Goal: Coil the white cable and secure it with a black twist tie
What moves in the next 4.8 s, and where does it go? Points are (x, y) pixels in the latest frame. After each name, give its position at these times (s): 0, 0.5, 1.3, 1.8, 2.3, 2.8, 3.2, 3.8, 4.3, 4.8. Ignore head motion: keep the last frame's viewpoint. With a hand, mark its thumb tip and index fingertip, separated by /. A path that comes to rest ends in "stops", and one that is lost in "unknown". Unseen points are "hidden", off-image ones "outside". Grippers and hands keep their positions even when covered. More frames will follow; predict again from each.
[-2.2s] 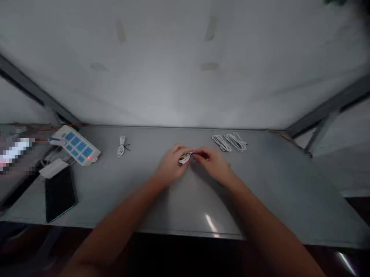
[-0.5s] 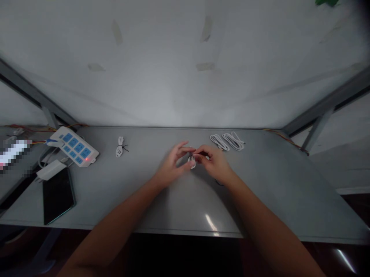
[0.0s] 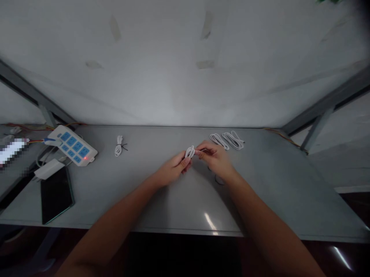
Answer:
white cable: (119, 146) (119, 146) (119, 146) (119, 146) (119, 139) (176, 142) (186, 145) (187, 145) (188, 149) (183, 144)
white cable: (190, 153) (184, 150) (165, 144) (185, 159) (222, 139) (226, 138) stops
black twist tie: (195, 151) (191, 154) (213, 166) stops
black twist tie: (123, 145) (123, 145) (123, 145) (123, 145) (149, 147) (178, 149) (184, 152) (188, 150) (191, 152) (189, 149)
left hand: (190, 157)/(191, 165) (187, 152)/(185, 160) (170, 142)/(170, 149) (187, 162)/(188, 158) (127, 144)/(118, 139) (175, 146)/(172, 146) (181, 152)/(180, 151) (187, 157)/(183, 144) (193, 159)/(191, 148) (180, 147)/(180, 140)
right hand: (194, 152)/(194, 154) (194, 153)/(194, 156) (217, 159)/(226, 168) (190, 162)/(186, 149) (217, 146)/(218, 141) (188, 155)/(190, 148) (184, 155)/(184, 155) (190, 153)/(190, 153) (195, 151)/(194, 153) (194, 152)/(191, 155)

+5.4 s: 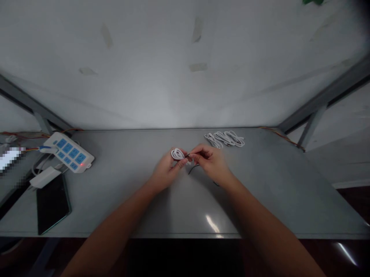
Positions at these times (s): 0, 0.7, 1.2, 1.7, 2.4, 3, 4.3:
white cable: (178, 155) (176, 159) (172, 158) (178, 153) (167, 151) (168, 150) (173, 150)
black twist tie: (187, 155) (185, 155) (197, 146) (222, 166) (235, 164) (244, 163) hidden
black twist tie: (195, 166) (195, 166) (195, 166) (195, 166) (195, 166) (208, 162) (214, 160)
left hand: (186, 159)/(187, 155) (179, 154)/(183, 155) (176, 154)/(182, 150) (179, 154)/(182, 150) (167, 148)/(167, 147) (167, 150)/(166, 145) (177, 152)/(174, 151)
right hand: (190, 155)/(190, 157) (191, 157)/(185, 162) (209, 143)/(209, 144) (224, 147)/(232, 154) (202, 150)/(203, 141) (208, 150)/(212, 140) (178, 150)/(179, 147)

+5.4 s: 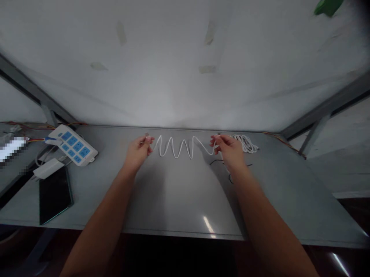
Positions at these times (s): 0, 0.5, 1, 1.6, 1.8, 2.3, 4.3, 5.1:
white cable: (183, 146) (183, 152) (181, 158) (181, 161) (181, 162) (181, 158) (180, 153) (181, 151)
black twist tie: (217, 160) (217, 160) (217, 160) (217, 160) (217, 160) hidden hidden (225, 145)
left hand: (151, 137)/(154, 141) (145, 142)/(144, 143) (94, 131)/(91, 134) (177, 155)/(175, 154) (177, 155)/(175, 154) (164, 145)/(165, 142) (180, 153)/(181, 150) (178, 149)/(182, 147)
right hand: (214, 135)/(212, 138) (219, 137)/(221, 140) (275, 134)/(274, 137) (189, 154)/(189, 154) (190, 153)/(189, 153) (204, 142)/(203, 142) unknown

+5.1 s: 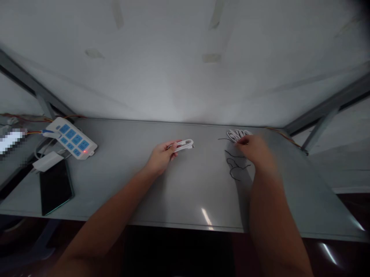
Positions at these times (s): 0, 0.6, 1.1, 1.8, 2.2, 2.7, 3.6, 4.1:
white cable: (182, 145) (185, 147) (193, 156) (191, 159) (189, 155) (186, 150) (189, 153) (185, 149)
black twist tie: (232, 162) (219, 152) (196, 143) (189, 148) hidden hidden hidden (186, 143)
left hand: (179, 143)/(182, 142) (181, 145)/(185, 143) (189, 152)/(193, 147) (190, 153)/(193, 148) (186, 150)/(187, 150) (184, 145)/(185, 146) (186, 150)/(183, 150) (181, 146)/(179, 148)
right hand: (237, 145)/(237, 146) (218, 151)/(220, 153) (192, 144)/(194, 147) (186, 148)/(193, 151) (190, 151)/(191, 147) (185, 154)/(185, 149) (188, 154)/(188, 150) (194, 147)/(191, 147)

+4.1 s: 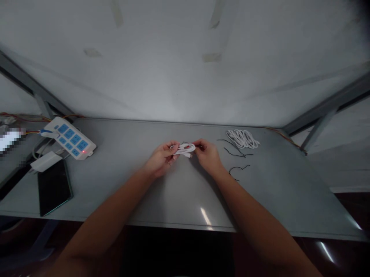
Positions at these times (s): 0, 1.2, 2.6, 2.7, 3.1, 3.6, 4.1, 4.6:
white cable: (184, 149) (179, 145) (179, 150) (179, 150) (176, 152) (179, 152) (182, 150) (184, 153)
black twist tie: (185, 143) (177, 153) (180, 152) (180, 152) (183, 150) (183, 152) (187, 151) (187, 149)
left hand: (180, 146)/(178, 148) (178, 143)/(176, 139) (177, 149)/(181, 146) (178, 150)/(181, 147) (178, 152)/(182, 151) (181, 153)/(184, 149) (186, 154)/(185, 151) (184, 155)/(187, 151)
right hand: (193, 147)/(190, 147) (179, 154)/(178, 156) (184, 157)/(180, 158) (184, 156)/(181, 157) (183, 156)/(177, 158) (187, 151)/(183, 155) (190, 147)/(189, 149) (188, 147)/(190, 149)

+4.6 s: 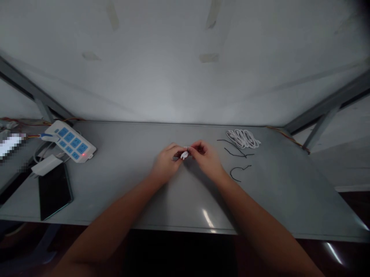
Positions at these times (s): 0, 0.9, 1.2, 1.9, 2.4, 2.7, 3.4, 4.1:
white cable: (184, 154) (187, 150) (184, 153) (185, 156) (183, 152) (184, 153) (182, 150) (176, 144)
black twist tie: (187, 150) (188, 149) (186, 152) (188, 153) (187, 156) (186, 154) (184, 148) (178, 142)
left hand: (184, 156)/(188, 152) (182, 154)/(186, 150) (186, 149)/(187, 153) (185, 156)/(188, 156) (179, 148)/(183, 162) (188, 155)/(189, 153) (180, 151)/(185, 149) (165, 146)/(164, 137)
right hand: (189, 148)/(191, 150) (191, 152)/(188, 153) (189, 154)/(186, 156) (190, 154)/(190, 158) (189, 154)/(188, 159) (187, 155)/(189, 159) (186, 148)/(185, 150) (189, 149)/(190, 138)

